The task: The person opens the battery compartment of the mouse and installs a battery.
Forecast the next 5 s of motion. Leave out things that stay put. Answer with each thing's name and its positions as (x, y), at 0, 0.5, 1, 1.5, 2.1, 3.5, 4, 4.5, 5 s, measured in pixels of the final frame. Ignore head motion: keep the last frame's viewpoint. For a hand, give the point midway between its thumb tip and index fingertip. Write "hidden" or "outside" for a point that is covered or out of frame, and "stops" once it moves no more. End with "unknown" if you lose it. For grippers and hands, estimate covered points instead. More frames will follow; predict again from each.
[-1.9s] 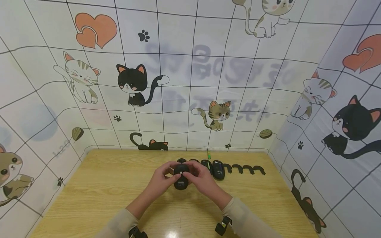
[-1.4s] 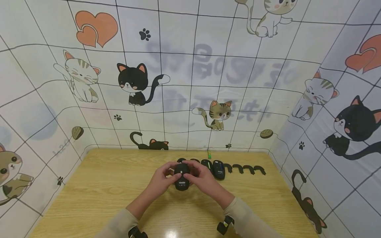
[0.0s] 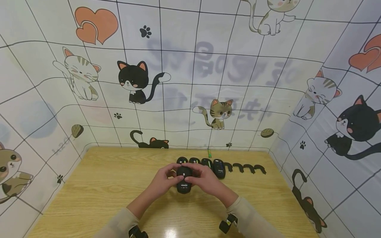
black battery cover: (184, 171) (184, 171) (185, 171) (185, 170) (186, 167) (216, 162) (229, 162) (237, 162) (246, 161)
right hand: (185, 172) (185, 172) (186, 173) (187, 171) (188, 167) (218, 162) (232, 162) (240, 162) (249, 161)

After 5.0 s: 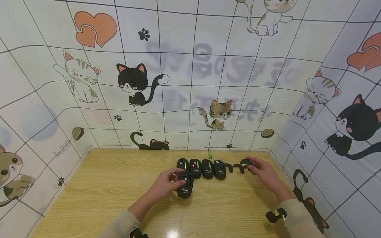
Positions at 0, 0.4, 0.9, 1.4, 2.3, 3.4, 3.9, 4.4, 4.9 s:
black battery cover: (246, 162) (255, 162) (263, 163) (267, 164) (270, 164) (270, 167) stops
right hand: (250, 162) (258, 162) (267, 163) (271, 163) stops

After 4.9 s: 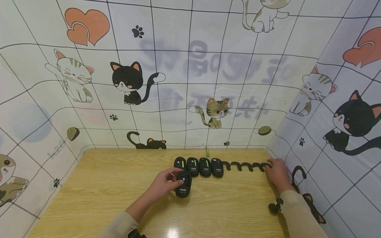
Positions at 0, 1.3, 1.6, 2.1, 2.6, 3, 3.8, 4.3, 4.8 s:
green battery: (208, 153) (208, 153) (208, 153) (208, 154) (207, 154) (207, 152) (201, 155) (194, 164) (188, 173)
right hand: (270, 163) (220, 149) (212, 150) (209, 151) (209, 153) (210, 151) (204, 151) (198, 160) (191, 168)

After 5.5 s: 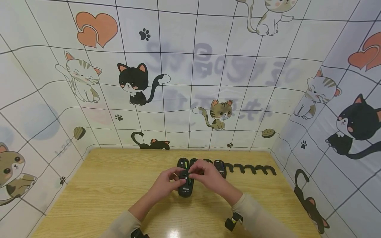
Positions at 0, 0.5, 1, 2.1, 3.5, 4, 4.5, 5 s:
black wireless mouse: (186, 184) (186, 182) (187, 181) (186, 180) (180, 175) (172, 171) (169, 169) (167, 169)
green battery: (189, 178) (189, 179) (190, 178) (189, 176) (183, 170) (176, 166) (172, 164) (170, 164)
left hand: (188, 177) (188, 176) (189, 175) (187, 172) (182, 175) (175, 172) (171, 169) (170, 168)
right hand: (191, 175) (190, 176) (192, 174) (188, 178) (182, 175) (175, 172) (171, 169) (170, 169)

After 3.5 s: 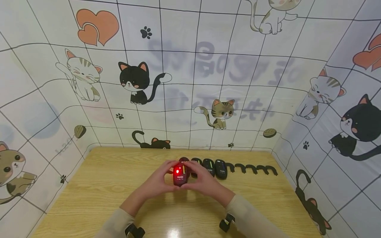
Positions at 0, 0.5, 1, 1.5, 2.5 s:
black wireless mouse: (180, 175) (173, 171) (170, 168) stops
green battery: (184, 170) (177, 166) (173, 164) stops
left hand: (183, 175) (176, 172) (172, 169) stops
right hand: (183, 175) (176, 172) (172, 169) stops

